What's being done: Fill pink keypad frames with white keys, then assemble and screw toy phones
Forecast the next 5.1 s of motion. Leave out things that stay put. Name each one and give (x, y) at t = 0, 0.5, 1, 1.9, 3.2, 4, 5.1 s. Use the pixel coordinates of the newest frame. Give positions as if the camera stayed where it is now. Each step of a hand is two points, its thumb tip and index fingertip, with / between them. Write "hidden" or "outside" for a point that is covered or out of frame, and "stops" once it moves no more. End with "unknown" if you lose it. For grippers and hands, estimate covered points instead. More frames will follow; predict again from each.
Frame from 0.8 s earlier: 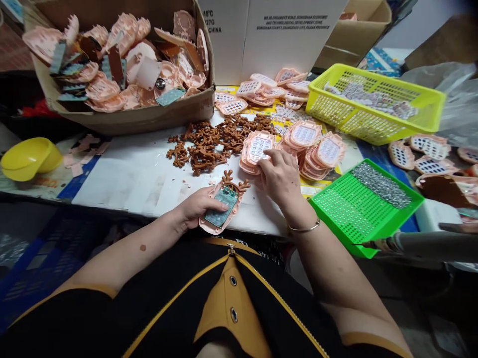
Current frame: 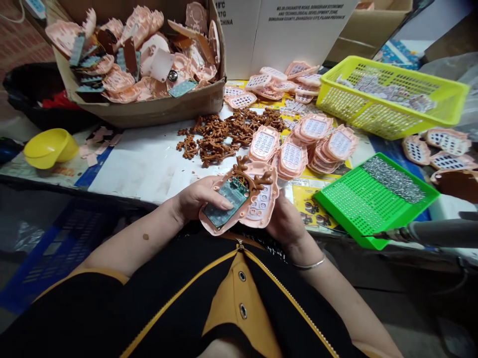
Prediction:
pink toy phone back shell with brown antlers: (228, 202) (224, 191) (220, 181) (241, 185) (261, 176) (259, 175) (305, 214)
pink keypad frame with white keys: (261, 200) (261, 189) (251, 186) (249, 186) (264, 184) (263, 184) hidden
left hand: (231, 208)/(241, 199) (234, 192)/(238, 180) (225, 160)/(232, 159) (253, 172)/(247, 156) (259, 188)/(260, 168) (266, 197)/(261, 168) (324, 215)/(320, 202)
right hand: (278, 189)/(253, 174) (267, 199)/(257, 183) (256, 193)/(250, 175) (240, 202)/(237, 178) (261, 187)/(258, 172) (261, 183)/(251, 171) outside

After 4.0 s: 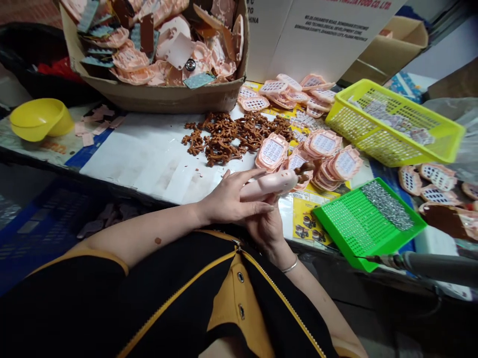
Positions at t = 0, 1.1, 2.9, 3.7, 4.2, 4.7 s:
pink toy phone back shell with brown antlers: (269, 184) (306, 228) (319, 229) (314, 231) (313, 231) (317, 231)
grey electric screwdriver: (441, 267) (441, 267) hidden (455, 236) outside outside
left hand: (275, 209)/(272, 177) (326, 233)/(322, 219) (331, 231)/(328, 226) stops
right hand: (269, 193)/(258, 177) outside unknown

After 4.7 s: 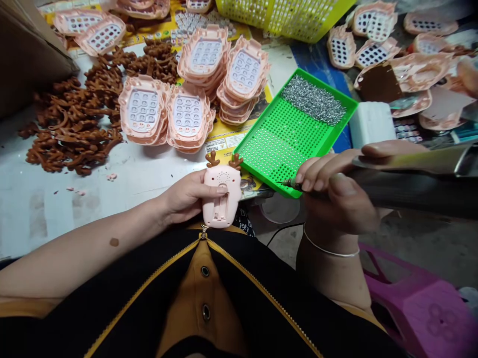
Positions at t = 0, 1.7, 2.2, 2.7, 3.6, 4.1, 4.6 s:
pink toy phone back shell with brown antlers: (221, 196) (209, 211) (213, 203) (223, 192) (221, 184) stops
grey electric screwdriver: (400, 181) hidden (410, 192) (416, 177) (360, 230) (325, 263) hidden
left hand: (231, 193)/(235, 182) (222, 207)/(221, 196) (227, 190)/(232, 187) (233, 189)/(239, 183) (225, 170)/(228, 167) (227, 172)/(228, 167) (227, 173)/(231, 170)

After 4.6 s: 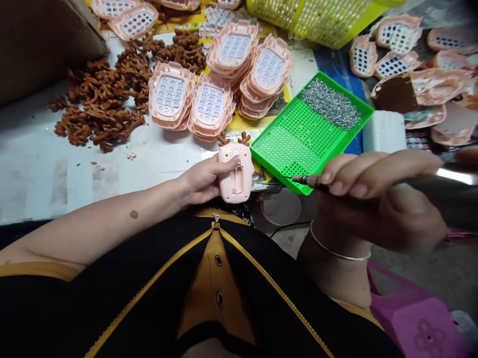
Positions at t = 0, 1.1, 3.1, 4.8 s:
pink toy phone back shell with brown antlers: (235, 172) (236, 171) (237, 171) (118, 172)
grey electric screwdriver: hidden (426, 166) (312, 237) hidden
left hand: (242, 161)/(246, 159) (239, 158)/(245, 157) (245, 159)/(244, 155) (58, 225)/(109, 181)

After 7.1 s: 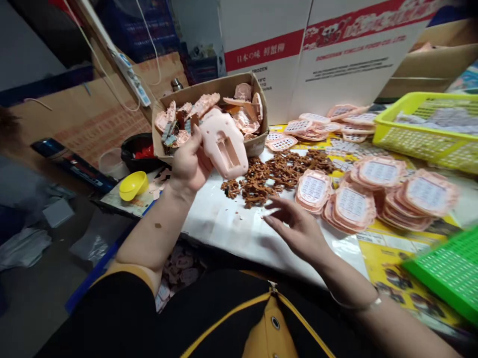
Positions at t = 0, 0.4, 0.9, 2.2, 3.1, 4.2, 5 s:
pink toy phone back shell without antlers: (225, 145) (256, 189) (242, 220) (225, 230) (229, 237) (235, 230) (246, 232)
brown and green wired circuit board: hidden hidden hidden (257, 234) (249, 218) (255, 195) (270, 222)
left hand: (205, 127)/(223, 127) (240, 160)/(251, 172) (232, 219)/(249, 210) (219, 222)/(230, 215) (222, 217)/(235, 218) (220, 206)/(237, 206) (227, 207)/(262, 217)
right hand: (265, 217)/(265, 202) (271, 204)/(269, 201) (259, 243)/(255, 242) (256, 245)/(254, 223) (252, 228)/(255, 221) (248, 232)/(253, 195) (270, 241)/(269, 209)

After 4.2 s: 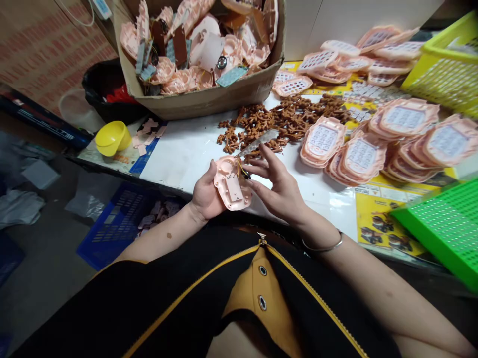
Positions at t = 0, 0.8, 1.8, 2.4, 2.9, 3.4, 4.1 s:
pink toy phone back shell without antlers: (232, 184) (243, 186) (276, 181) (383, 274) hidden hidden hidden
brown and green wired circuit board: (258, 142) (271, 174) (281, 179) (373, 276) hidden hidden hidden
left hand: (215, 159)/(235, 158) (223, 160)/(262, 169) (267, 153)/(287, 158) (354, 254)/(370, 212) (376, 244)/(373, 234) (376, 233)/(367, 230) (374, 238)/(367, 232)
right hand: (247, 184)/(255, 143) (269, 193)/(271, 161) (277, 190)/(278, 171) (412, 335)/(396, 301) unknown

